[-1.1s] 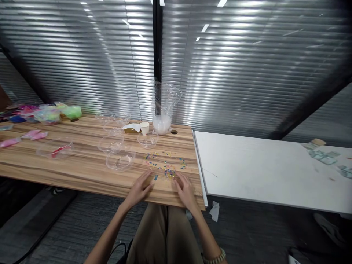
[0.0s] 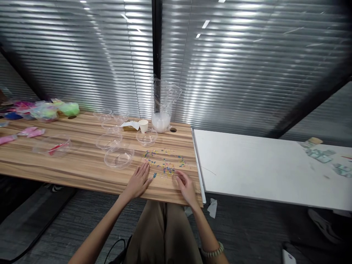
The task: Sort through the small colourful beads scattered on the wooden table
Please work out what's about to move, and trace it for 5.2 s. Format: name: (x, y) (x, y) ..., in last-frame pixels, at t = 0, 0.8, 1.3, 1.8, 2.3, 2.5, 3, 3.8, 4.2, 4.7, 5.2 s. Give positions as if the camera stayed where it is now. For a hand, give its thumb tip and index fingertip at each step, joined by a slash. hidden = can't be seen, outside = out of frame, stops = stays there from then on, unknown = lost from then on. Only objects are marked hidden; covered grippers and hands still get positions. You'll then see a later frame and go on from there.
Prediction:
left hand: (152, 179)/(153, 166) (152, 175)/(152, 163) (152, 174)/(153, 164) (151, 173)/(151, 163) (152, 175)/(153, 163) (151, 176)/(152, 164) (152, 171)/(152, 160) (156, 171)/(158, 162) (155, 174)/(157, 165) (156, 170)/(157, 160) (155, 180)/(156, 168)

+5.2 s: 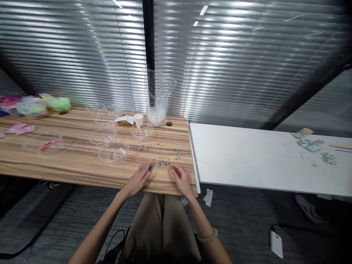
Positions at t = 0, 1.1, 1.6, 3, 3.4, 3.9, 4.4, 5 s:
small cluster of blue beads: (150, 169) hidden (151, 171) hidden (159, 178) stops
left hand: (150, 173)/(152, 161) (151, 167)/(154, 158) (151, 172)/(155, 164) (163, 181)/(168, 169) (158, 178)/(161, 165) (160, 179)/(164, 166) (159, 181)/(165, 171) (159, 182)/(165, 172)

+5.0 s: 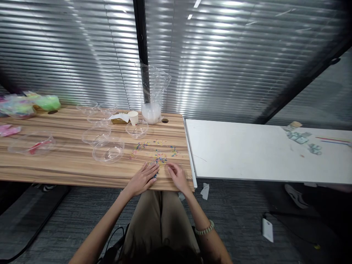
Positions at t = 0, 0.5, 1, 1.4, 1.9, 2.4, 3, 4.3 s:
left hand: (156, 180)/(162, 169) (156, 178)/(161, 166) (153, 171)/(155, 158) (157, 169)/(159, 157) (156, 171)/(157, 157) (157, 173)/(160, 161) (157, 174)/(160, 164) (155, 174)/(160, 169)

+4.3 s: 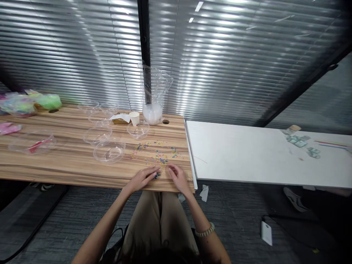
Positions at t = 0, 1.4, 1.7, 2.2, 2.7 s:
left hand: (156, 175)/(161, 170) (162, 178)/(167, 167) stops

